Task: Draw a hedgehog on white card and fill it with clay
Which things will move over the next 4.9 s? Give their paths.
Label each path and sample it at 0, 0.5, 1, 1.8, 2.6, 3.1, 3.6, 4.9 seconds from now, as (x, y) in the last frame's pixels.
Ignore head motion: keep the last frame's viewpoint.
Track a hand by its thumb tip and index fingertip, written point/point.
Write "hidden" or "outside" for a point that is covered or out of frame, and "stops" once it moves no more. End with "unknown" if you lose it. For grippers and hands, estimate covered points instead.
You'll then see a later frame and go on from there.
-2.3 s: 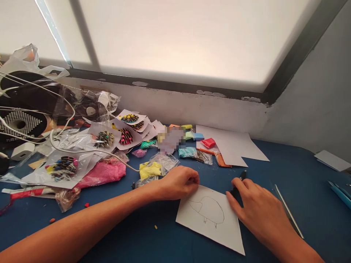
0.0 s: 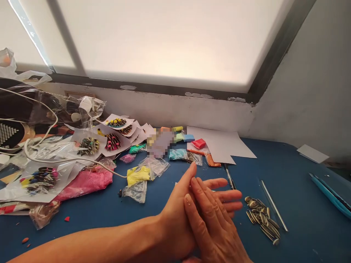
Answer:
white card with hedgehog drawing: (203, 215) (203, 215) (202, 212) (200, 224) (212, 205) (208, 215) stops
bag of black clay: (195, 159) (195, 159) (195, 159) (195, 159) (195, 159) (195, 159) (195, 159) (205, 158)
bag of teal clay: (178, 154) (178, 154) (178, 154) (178, 154) (178, 154) (178, 154) (183, 154) (186, 160)
left hand: (195, 161)/(225, 180) (214, 167)/(223, 161) (193, 199)/(200, 180) (202, 187)/(200, 197) (192, 163)/(188, 173) (195, 190)/(198, 178) (174, 165)/(181, 159) (204, 160)/(209, 164)
right hand: (187, 262)/(188, 196) (234, 180)/(230, 170) (222, 190)/(223, 199) (217, 193)/(218, 207) (232, 181)/(232, 196) (227, 195)/(225, 200) (220, 197)/(217, 200) (226, 186)/(221, 192)

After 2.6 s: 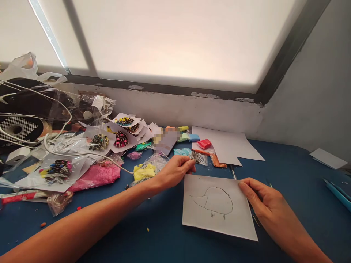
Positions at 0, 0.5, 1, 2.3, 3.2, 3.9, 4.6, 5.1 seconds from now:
white card with hedgehog drawing: (217, 205) (212, 215) (211, 213) (211, 216) stops
bag of black clay: (200, 159) (200, 159) (200, 159) (210, 158) (224, 186) (219, 181) (223, 182) (224, 179)
bag of teal clay: (183, 153) (183, 153) (187, 154) (191, 159) stops
left hand: (197, 162)/(193, 173) (200, 190)/(203, 179) (179, 164)/(185, 158) (209, 160)/(214, 164) (213, 171)/(215, 163) (222, 176)/(215, 172) (224, 184)/(222, 173) (215, 178)/(215, 168)
right hand: (238, 182)/(238, 198) (232, 196)/(230, 202) (225, 197)/(222, 200) (232, 186)/(226, 193) (227, 186)/(222, 185) (229, 184)/(224, 189) (231, 185)/(232, 191) (232, 181)/(231, 185)

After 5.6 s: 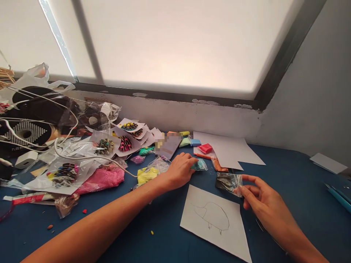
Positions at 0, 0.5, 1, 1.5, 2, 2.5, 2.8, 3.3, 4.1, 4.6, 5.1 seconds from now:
black pen: (234, 179) (234, 179) (234, 179) (234, 179) (234, 179) (234, 179) (234, 179) (234, 179) (240, 186) (244, 186) (276, 201)
bag of black clay: (228, 183) (214, 178) (214, 178) hidden hidden hidden hidden hidden hidden hidden hidden
bag of teal clay: (199, 165) (210, 163) (239, 171) (233, 173) (221, 181) (209, 167) (199, 159) (200, 166) stops
left hand: (193, 170)/(199, 163) (204, 168)/(212, 155) (210, 186)/(221, 180) (211, 168)/(216, 163) (223, 173)/(214, 176) (207, 160)/(208, 164) (195, 159)/(198, 154) (195, 166)/(198, 158) (203, 194)/(205, 192) (221, 193)/(227, 186) (222, 224)/(228, 199)
right hand: (238, 183)/(237, 179) (227, 179)/(222, 169) (242, 172)/(242, 183) (238, 178)/(235, 183) (231, 184)/(230, 191) (236, 182)/(231, 182) (224, 192)/(223, 197) (228, 194)/(226, 199) (246, 188)/(241, 185) (250, 179)/(250, 188) (241, 191)/(229, 197)

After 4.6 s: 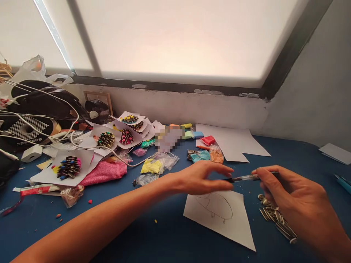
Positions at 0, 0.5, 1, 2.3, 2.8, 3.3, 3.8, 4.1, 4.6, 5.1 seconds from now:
black pen: (251, 177) (286, 192) (286, 211) (274, 214) (272, 216) (244, 200) (237, 200) stops
left hand: (226, 184)/(232, 178) (227, 215)/(233, 190) (229, 239)/(239, 196) (227, 239)/(238, 196) (212, 186)/(230, 176) (198, 187)/(229, 187) (199, 189)/(229, 189) stops
right hand: (257, 170)/(256, 179) (247, 182)/(234, 188) (255, 194)/(249, 218) (246, 199)/(243, 222) (237, 195)/(231, 209) (220, 191)/(220, 207) (214, 194)/(215, 208) stops

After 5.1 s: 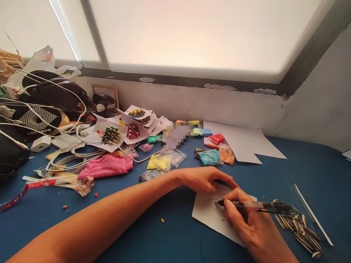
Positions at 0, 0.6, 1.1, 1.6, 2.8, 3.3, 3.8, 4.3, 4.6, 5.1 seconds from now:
white card with hedgehog drawing: (223, 211) (223, 211) (223, 211) (217, 182) (230, 244) (231, 243) stops
black pen: (254, 206) (274, 206) (275, 177) (247, 173) (261, 184) stops
bag of yellow clay: (158, 163) (158, 163) (158, 163) (158, 163) (158, 163) (158, 163) (158, 163) (162, 166) (165, 168) (191, 173)
left hand: (209, 190)/(241, 193) (209, 190)/(242, 194) (215, 175)/(240, 173) (209, 174)/(222, 167) (212, 168)/(220, 151) (198, 151)/(205, 149) (217, 171)/(218, 164) (193, 157)/(194, 159) (174, 167)/(176, 159) (195, 154)/(206, 155)
right hand: (224, 198)/(226, 211) (237, 192)/(237, 207) (257, 181)/(258, 185) (247, 177)/(252, 187) (251, 207)/(259, 225) (248, 206)/(253, 223) (245, 206)/(252, 221) (248, 206)/(253, 222) (249, 207)/(253, 223) (245, 201)/(249, 216)

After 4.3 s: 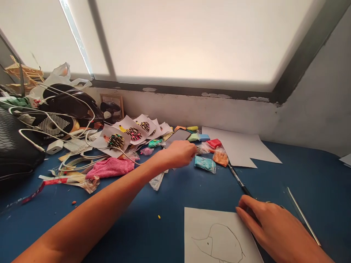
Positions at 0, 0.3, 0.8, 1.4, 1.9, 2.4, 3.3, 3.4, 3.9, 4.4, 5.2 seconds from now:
bag of yellow clay: (161, 168) (163, 170) (186, 174) (233, 183) (232, 180) (231, 183) (231, 184) (230, 184) (228, 188) (227, 190) (224, 177)
small piece of yellow clay: hidden hidden hidden hidden hidden hidden hidden hidden hidden (241, 196) (247, 192)
left hand: (189, 160)/(190, 161) (171, 169)/(173, 162) (188, 155)/(198, 157) (243, 168)/(240, 152) (237, 176)/(234, 178) (239, 178)/(234, 180) (244, 186)/(238, 188) (244, 187)/(237, 190) (249, 191)/(233, 190) (247, 198)/(232, 188) (236, 170)/(231, 174)
right hand: (239, 206)/(244, 221) (240, 207)/(244, 222) (235, 200)/(240, 215) (236, 187)/(228, 183) (249, 181)/(244, 188) (243, 185)/(241, 190) (240, 192)/(236, 187) (238, 194)/(234, 188) (239, 195)/(236, 200) (235, 196)/(235, 201) (255, 188)/(251, 200)

